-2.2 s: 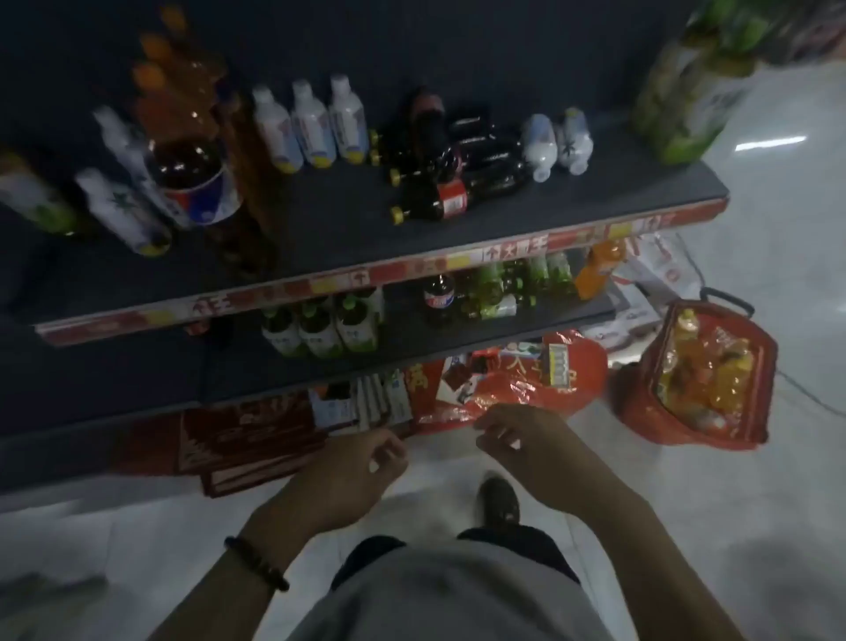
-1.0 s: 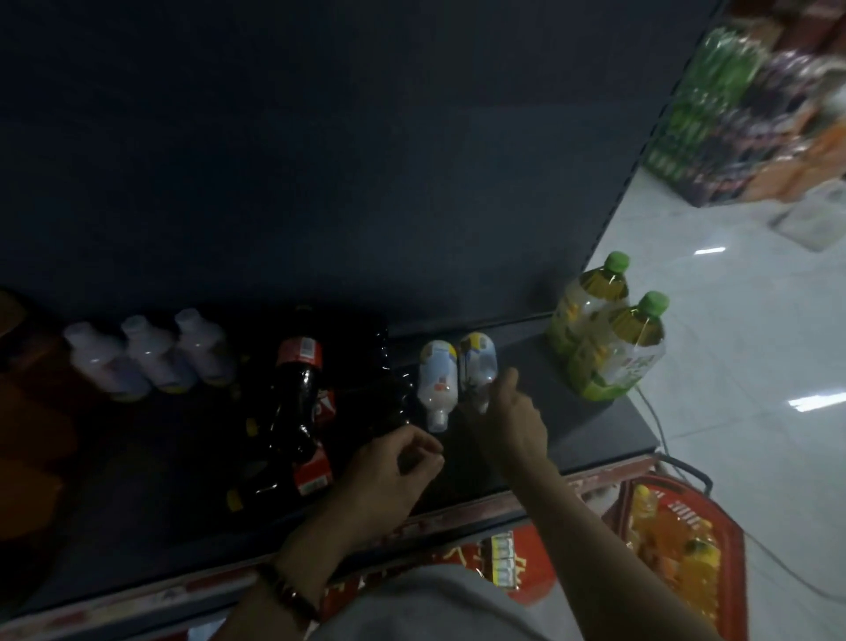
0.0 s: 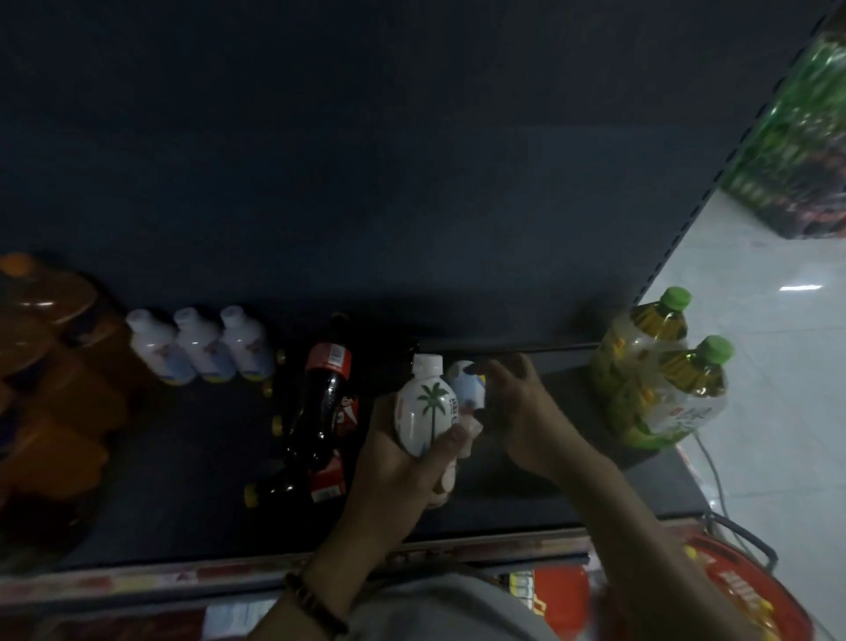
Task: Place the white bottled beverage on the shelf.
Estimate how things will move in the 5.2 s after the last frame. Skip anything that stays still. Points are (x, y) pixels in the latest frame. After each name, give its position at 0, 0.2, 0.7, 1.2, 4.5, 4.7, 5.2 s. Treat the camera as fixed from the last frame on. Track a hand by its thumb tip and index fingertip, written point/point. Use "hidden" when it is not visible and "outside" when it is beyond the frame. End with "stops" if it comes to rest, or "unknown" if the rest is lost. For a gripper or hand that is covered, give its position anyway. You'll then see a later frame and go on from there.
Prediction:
white coconut drink bottle: (427, 423) (406, 425) (400, 423) (383, 414) (88, 390) stops
white coconut drink bottle: (465, 394) (461, 404) (481, 436) (487, 396) (178, 377) stops
left hand: (468, 433)/(430, 403) (433, 430)/(409, 402) (421, 433)/(399, 401) (410, 421)/(376, 379) outside outside outside
right hand: (478, 417)/(465, 373) (470, 441)/(440, 381) (479, 473)/(477, 400) (501, 384)/(470, 389) outside outside outside

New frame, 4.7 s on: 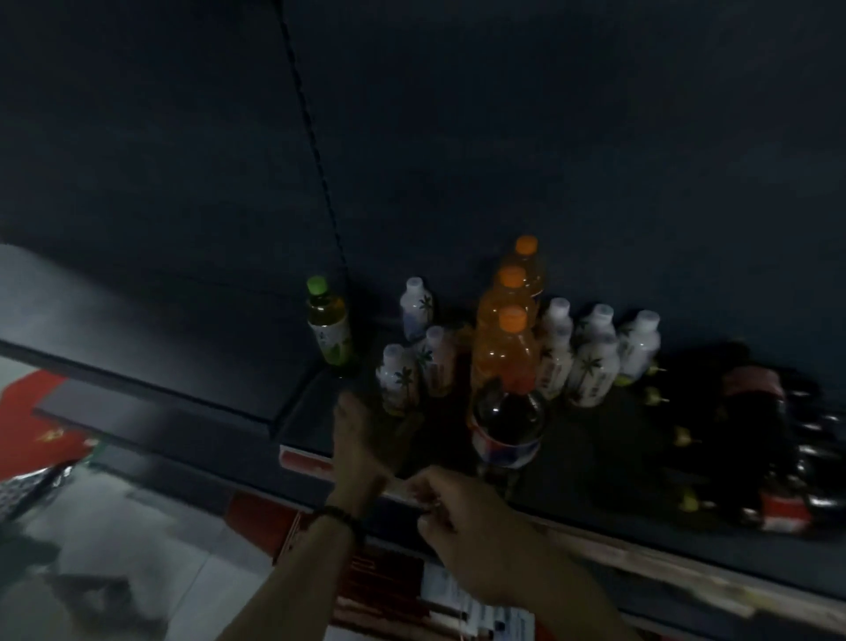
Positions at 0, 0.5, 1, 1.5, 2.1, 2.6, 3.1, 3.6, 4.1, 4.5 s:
white coconut drink bottle: (397, 379) (385, 379) (361, 391) (341, 396) (354, 322) (643, 275) (645, 334) (632, 353) (647, 329) (610, 352)
white coconut drink bottle: (438, 359) (438, 359) (432, 359) (387, 391) (419, 322) (767, 312) (667, 369) (643, 374) hidden hidden
left hand: (413, 413)/(377, 405) (395, 398)/(375, 374) (373, 421)/(357, 379) (350, 419)/(340, 388) (349, 332)/(373, 299) (691, 312)/(651, 247) (669, 349)/(640, 317) (635, 361)/(625, 339) (667, 354)/(652, 324) (610, 321)/(602, 291)
right hand: (415, 505)/(401, 484) (415, 427)/(434, 386) (412, 366)/(439, 345) (371, 414)/(405, 377) (393, 329)/(418, 284) (743, 329)/(787, 255) (665, 381)/(685, 346) (652, 368)/(664, 358) (625, 384)/(629, 340) (589, 378)/(610, 343)

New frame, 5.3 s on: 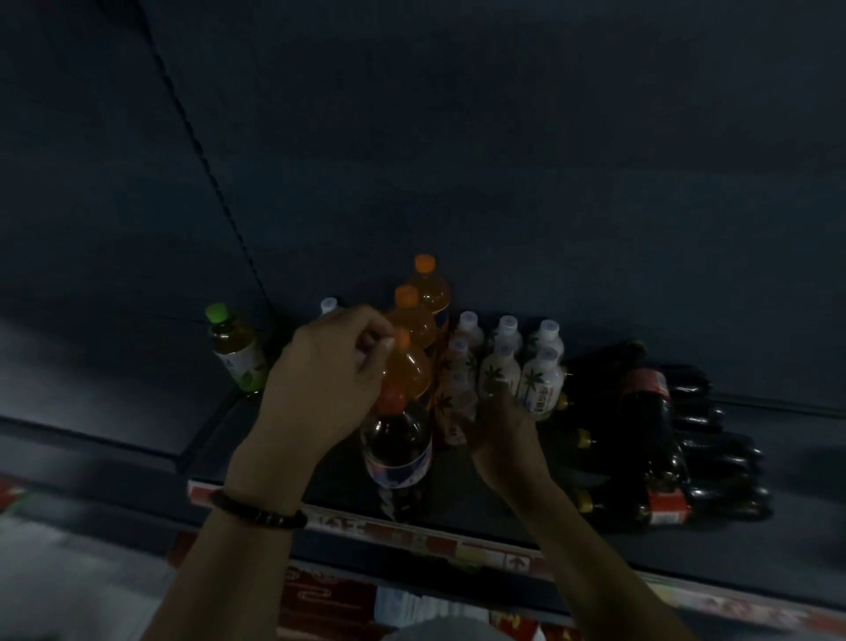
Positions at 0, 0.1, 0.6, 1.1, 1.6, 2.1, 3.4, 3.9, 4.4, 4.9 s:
white coconut drink bottle: hidden hidden (350, 363) (296, 374) (226, 408) (227, 404) (230, 291) (451, 305) (487, 334) (532, 350)
white coconut drink bottle: (329, 312) (329, 312) (329, 312) (329, 312) (328, 330) (319, 339) (212, 273) (527, 364) (512, 419) (520, 425)
left hand: (390, 339)/(392, 334) (356, 350)/(358, 339) (340, 381)/(336, 364) (296, 391)/(294, 391) (242, 394)/(233, 389) (250, 417)/(234, 391) (234, 325)/(247, 271) (480, 348)/(462, 272) (512, 372)/(489, 307) (549, 380)/(531, 324)
right hand: (459, 408)/(473, 379) (482, 396)/(480, 384) (280, 383)/(280, 384) (291, 387)/(296, 378) (318, 337)/(353, 316) (303, 346)/(342, 323) (250, 309)/(298, 252) (516, 390)/(543, 354) (494, 443)/(519, 399) (522, 418)/(553, 384)

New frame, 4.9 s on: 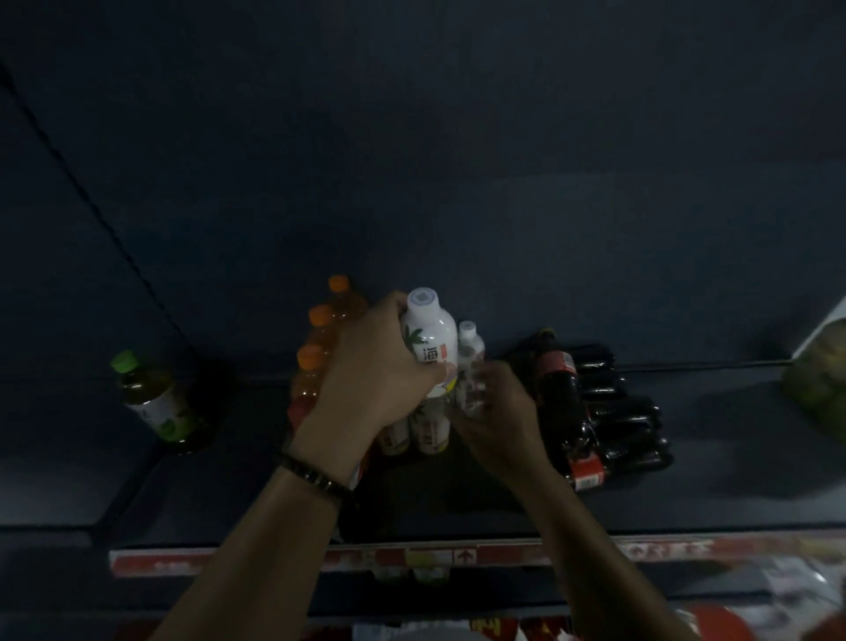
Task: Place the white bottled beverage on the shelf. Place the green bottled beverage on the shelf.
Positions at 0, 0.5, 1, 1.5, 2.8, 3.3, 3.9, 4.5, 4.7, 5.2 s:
white coconut drink bottle: (430, 344) (476, 375) (472, 411) (472, 414) hidden hidden hidden hidden (473, 412) (473, 412)
green tea bottle: hidden hidden hidden hidden (622, 552) (607, 521) (594, 571) outside outside outside
green tea bottle: hidden hidden hidden hidden (632, 561) (632, 561) (632, 569) outside outside outside
left hand: (449, 369)/(426, 321) (452, 394)/(433, 338) (439, 464)/(426, 385) (451, 465)/(437, 393) (634, 621)/(610, 618) (621, 535)/(610, 537) (594, 616)/(582, 609) outside outside outside
right hand: (444, 413)/(467, 375) (461, 415)/(486, 377) (462, 437)/(482, 413) (478, 438)/(493, 413) outside (632, 607)/(637, 559) (591, 570)/(611, 556) outside outside outside

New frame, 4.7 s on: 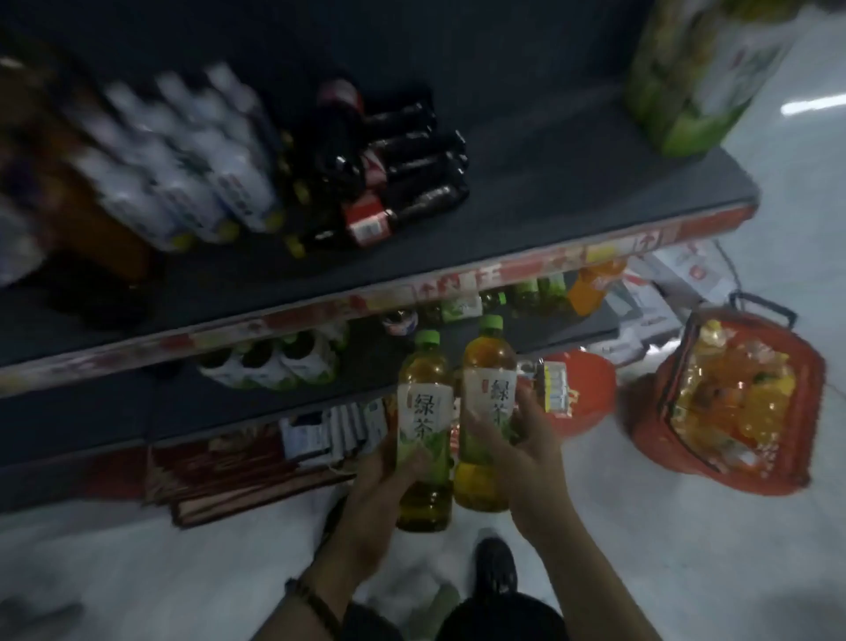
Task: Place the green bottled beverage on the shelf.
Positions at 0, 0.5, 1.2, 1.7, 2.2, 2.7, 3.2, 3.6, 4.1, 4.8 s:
green tea bottle: (424, 430) outside outside outside outside outside stops
green tea bottle: (486, 414) (67, 437) outside outside outside stops
left hand: (431, 451)/(435, 430) (30, 507)/(55, 455) outside outside outside outside outside (27, 473)/(40, 472) (408, 412)/(401, 409) (470, 339)/(461, 297)
right hand: (472, 418)/(482, 392) (85, 451)/(100, 387) outside outside outside outside outside (114, 434)/(121, 434) (461, 382)/(459, 368) (522, 346)/(527, 318)

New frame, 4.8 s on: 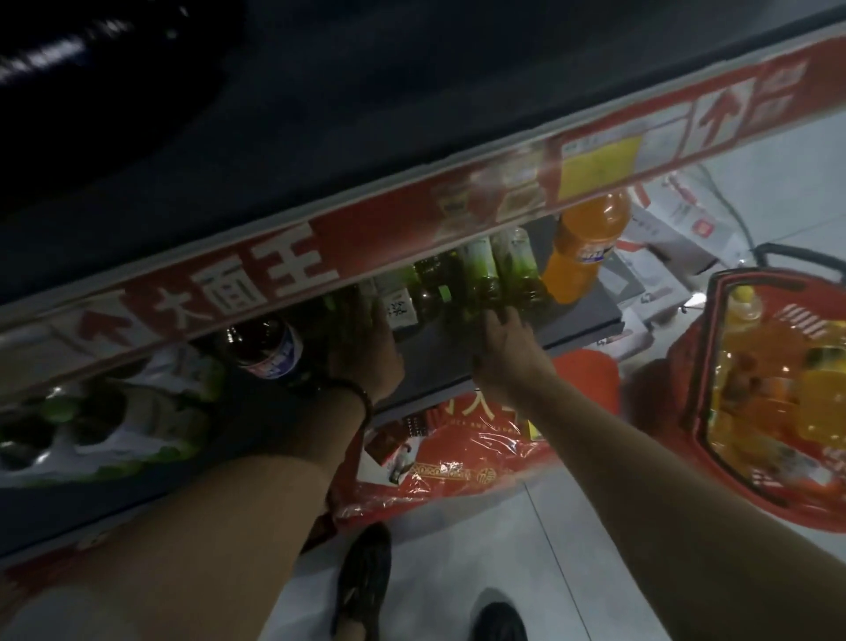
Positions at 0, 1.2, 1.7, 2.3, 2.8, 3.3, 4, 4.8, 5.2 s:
green tea bottle: (390, 304) (409, 399) hidden hidden hidden hidden hidden hidden outside
green tea bottle: (481, 280) (469, 395) hidden hidden hidden hidden hidden hidden hidden
left hand: (399, 358)/(376, 295) (439, 394)/(404, 398) outside unknown
right hand: (476, 364)/(480, 317) (456, 398)/(464, 403) unknown

